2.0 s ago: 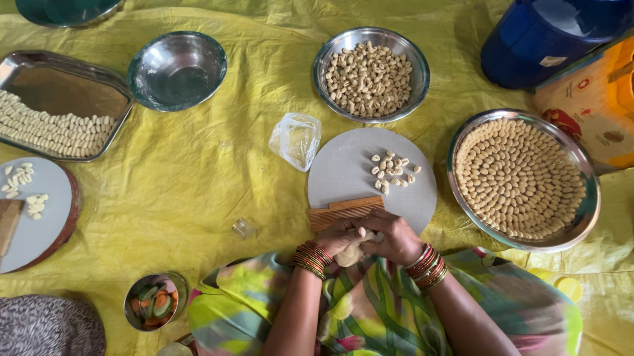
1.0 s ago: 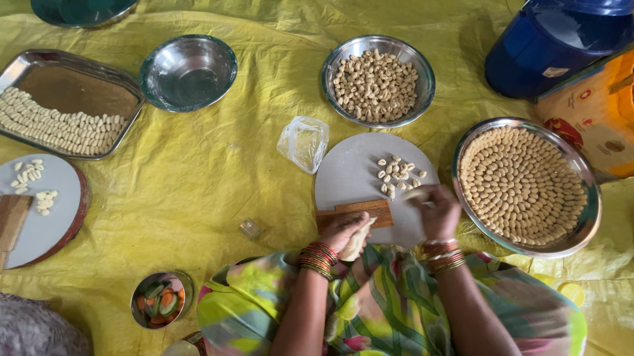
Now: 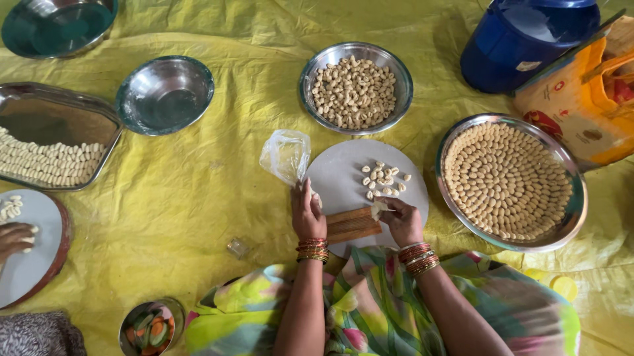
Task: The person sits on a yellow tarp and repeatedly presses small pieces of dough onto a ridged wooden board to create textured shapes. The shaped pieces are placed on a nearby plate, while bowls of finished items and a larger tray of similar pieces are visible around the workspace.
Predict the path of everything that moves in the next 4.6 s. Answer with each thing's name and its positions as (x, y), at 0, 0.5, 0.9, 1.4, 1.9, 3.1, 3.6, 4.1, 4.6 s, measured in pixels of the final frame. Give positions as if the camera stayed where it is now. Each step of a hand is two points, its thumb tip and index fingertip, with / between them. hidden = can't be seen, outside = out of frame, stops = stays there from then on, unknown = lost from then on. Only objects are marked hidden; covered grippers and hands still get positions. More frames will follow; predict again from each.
small dough piece: (377, 209) (375, 208) (377, 209) (358, 222) (353, 241) (331, 229) (335, 233) hidden hidden
left hand: (314, 194)/(308, 178) (332, 195)/(310, 174) (278, 199)/(275, 192) (338, 217)/(341, 224) (351, 227)/(359, 221) (326, 217)/(336, 211) (326, 210)/(340, 218) (329, 214)/(326, 215) (322, 208)/(311, 189)
right hand: (382, 213)/(380, 200) (381, 203)/(378, 198) (383, 206)/(385, 201) (362, 224)/(358, 217) (362, 234)/(356, 224) (382, 210)/(377, 203) (377, 211)/(379, 209) (369, 221)/(364, 217) (364, 224)/(361, 222)

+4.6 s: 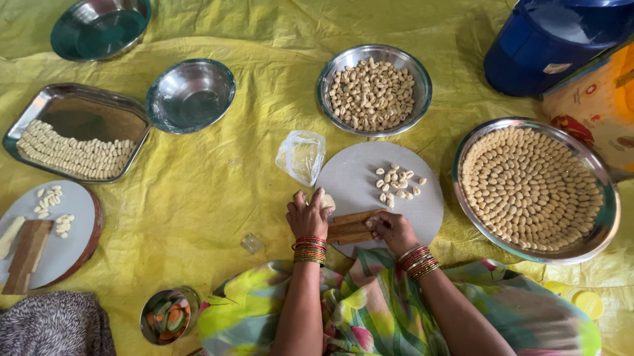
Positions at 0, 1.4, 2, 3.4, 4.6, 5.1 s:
ridged wooden board: (351, 228) (350, 244) (362, 240) (354, 236) (358, 240) (359, 235)
left hand: (330, 208)/(320, 189) (315, 232)/(312, 226) (339, 222)/(332, 229) (339, 223)/(330, 234) (330, 234)/(320, 240) (333, 230)/(335, 225)
right hand: (373, 225)/(370, 223) (378, 229)/(385, 224) (394, 215)/(390, 213) (381, 227)/(380, 222) (406, 213)/(397, 218) (404, 211)/(405, 208)

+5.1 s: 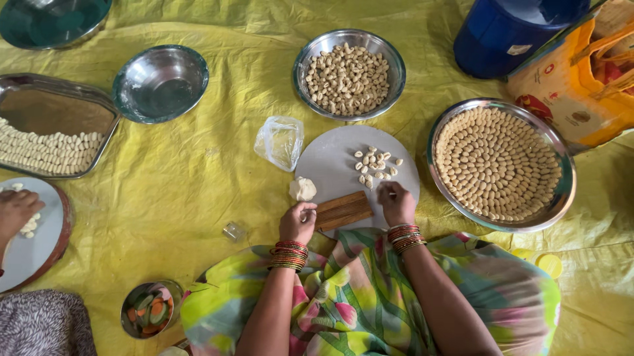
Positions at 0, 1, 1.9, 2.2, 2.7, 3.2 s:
small dough piece: hidden hidden (331, 228) (328, 221) (310, 219) hidden
left hand: (313, 210)/(315, 206) (337, 216)/(345, 208) (336, 222)/(336, 224) (331, 221)/(334, 204) (308, 213)/(314, 212) (324, 206)/(322, 208)
right hand: (381, 188)/(382, 186) (339, 224)/(334, 212) (355, 208)/(356, 198) (384, 185)/(386, 178) (384, 185)/(383, 176) (378, 195)/(372, 192)

